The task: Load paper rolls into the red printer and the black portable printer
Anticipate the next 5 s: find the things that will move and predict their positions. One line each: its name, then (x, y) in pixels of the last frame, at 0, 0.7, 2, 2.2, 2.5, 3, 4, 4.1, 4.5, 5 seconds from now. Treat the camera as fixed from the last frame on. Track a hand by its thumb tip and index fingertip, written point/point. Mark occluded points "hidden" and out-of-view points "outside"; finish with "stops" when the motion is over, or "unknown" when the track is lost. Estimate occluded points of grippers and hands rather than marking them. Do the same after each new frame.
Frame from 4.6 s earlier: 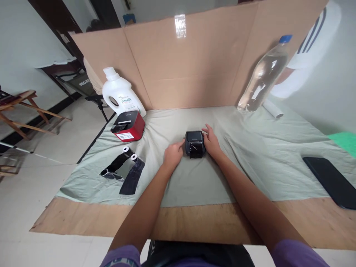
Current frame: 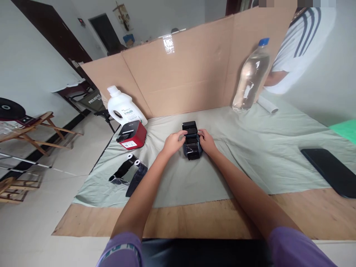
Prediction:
paper roll with glossy black tail: (191, 139) (158, 131) (143, 153) (141, 155) stops
paper roll with glossy black tail: (132, 158) hidden (144, 131) (172, 131) (182, 133) (188, 138) (189, 140) (189, 140) hidden hidden
left hand: (184, 138)/(188, 133) (160, 137)/(159, 128) (142, 130)/(138, 125) (171, 131)/(169, 125) (187, 133)/(185, 128) (198, 159)/(191, 146) (196, 156)/(197, 150) (196, 156)/(197, 152) (196, 157)/(199, 156) (185, 139)/(183, 138)
right hand: (200, 137)/(196, 131) (199, 136)/(197, 130) (196, 127)/(193, 125) (193, 122)/(186, 122) (186, 130)/(184, 128) (188, 136)/(184, 134) (192, 128)/(194, 122) (191, 128)/(192, 123) (190, 141)/(189, 133) (192, 136)/(192, 137)

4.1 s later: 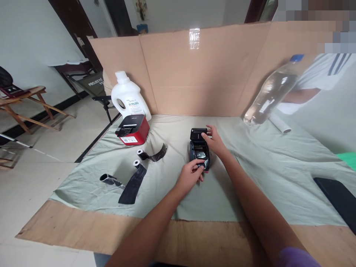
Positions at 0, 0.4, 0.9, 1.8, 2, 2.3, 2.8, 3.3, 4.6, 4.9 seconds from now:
black portable printer: (199, 151) (199, 153) (198, 154) (269, 141) stops
paper roll with glossy black tail: (142, 154) (142, 154) (142, 154) (142, 154) (142, 154) (142, 154) (144, 151) (135, 152) (126, 159) (126, 159)
left hand: (206, 167)/(206, 162) (206, 167)/(207, 167) (193, 144)/(190, 143) (270, 133)/(261, 135) (259, 139)/(249, 134) (176, 145)/(175, 139) (143, 153)/(148, 148) (135, 154)/(139, 148) (121, 128)/(127, 129) (123, 127)/(128, 125)
right hand: (203, 134)/(203, 128) (199, 148)/(198, 139) (202, 142)/(201, 143) (301, 133)/(273, 134) (315, 135)/(288, 133) (278, 127)/(271, 122) (198, 160)/(192, 158) (199, 159)/(194, 157) unknown

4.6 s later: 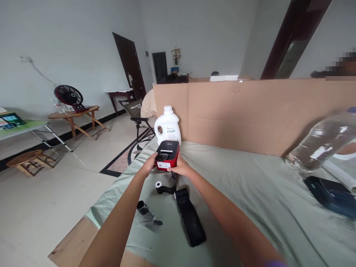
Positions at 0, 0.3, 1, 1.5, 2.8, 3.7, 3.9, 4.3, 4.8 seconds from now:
red printer with black lid: (167, 155) (171, 155) (252, 193) (248, 198) (248, 204) (249, 202) (245, 195) stops
paper roll with short black tail: hidden hidden hidden hidden (248, 197) (223, 176) (167, 181) (157, 200) (159, 201)
left hand: (157, 152)/(161, 154) (162, 153)/(164, 151) (239, 194)/(233, 177) (236, 199)/(227, 179) (229, 195)/(234, 195) (228, 193)/(234, 193) stops

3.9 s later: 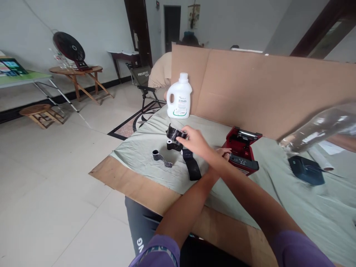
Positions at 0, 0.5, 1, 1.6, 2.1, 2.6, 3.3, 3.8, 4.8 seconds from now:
red printer with black lid: (241, 156) (239, 157) (239, 157) (239, 159) (243, 160) (249, 160) (245, 159) (243, 158) (239, 158)
paper roll with wide dark gray tail: (187, 154) (187, 153) (187, 153) (223, 137) (250, 143) (246, 150) (243, 153) (246, 155) hidden
paper roll with short black tail: (181, 136) (169, 152) stops
left hand: (228, 153)/(232, 153) (228, 153)/(232, 152) (228, 154)/(232, 152) (227, 154)/(230, 154) (231, 158)/(224, 154) (238, 168)/(236, 155) (239, 166)/(245, 166) (241, 169)/(246, 170) (232, 158)/(234, 148)
right hand: (178, 138)/(180, 134) (168, 156)/(167, 150) (192, 155)/(188, 153) (222, 145)/(221, 142) (250, 150)/(246, 144) (248, 154)/(242, 148) (242, 151)/(236, 148) (261, 135)/(256, 134) (253, 158)/(250, 148)

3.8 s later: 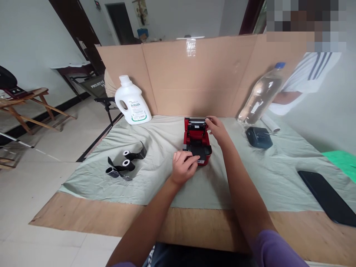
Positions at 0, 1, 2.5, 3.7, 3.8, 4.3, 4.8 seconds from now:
black portable printer: (259, 138) (259, 138) (259, 138) (203, 142) (198, 142) (196, 145) (199, 146)
red printer with black lid: (197, 146) (197, 147) (136, 127) stops
left hand: (194, 159)/(199, 158) (186, 150)/(187, 140) (144, 142)/(148, 139) (196, 192)/(204, 178) (196, 192)/(204, 179) (196, 195)/(204, 181) (188, 139)/(186, 137)
right hand: (206, 119)/(205, 120) (208, 143)/(207, 133) (201, 152)/(200, 144) unknown

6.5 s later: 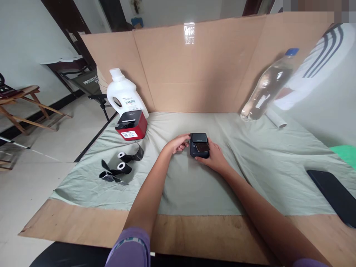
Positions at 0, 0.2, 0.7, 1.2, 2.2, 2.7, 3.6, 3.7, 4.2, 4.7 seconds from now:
paper roll with glossy black tail: (123, 156) (123, 156) (123, 156) (123, 156) (123, 156) (118, 154) (196, 137) (200, 137) stops
paper roll with glossy black tail: hidden (199, 140) (199, 140) (199, 139) (148, 161) stops
left hand: (192, 138)/(194, 137) (193, 134)/(194, 137) (191, 132)/(189, 140) (195, 138)/(197, 136) (150, 166)/(147, 163) (127, 157)/(125, 147) (200, 138)/(200, 135) (204, 138)/(206, 135) (199, 139)/(202, 134) (205, 155)/(206, 144)

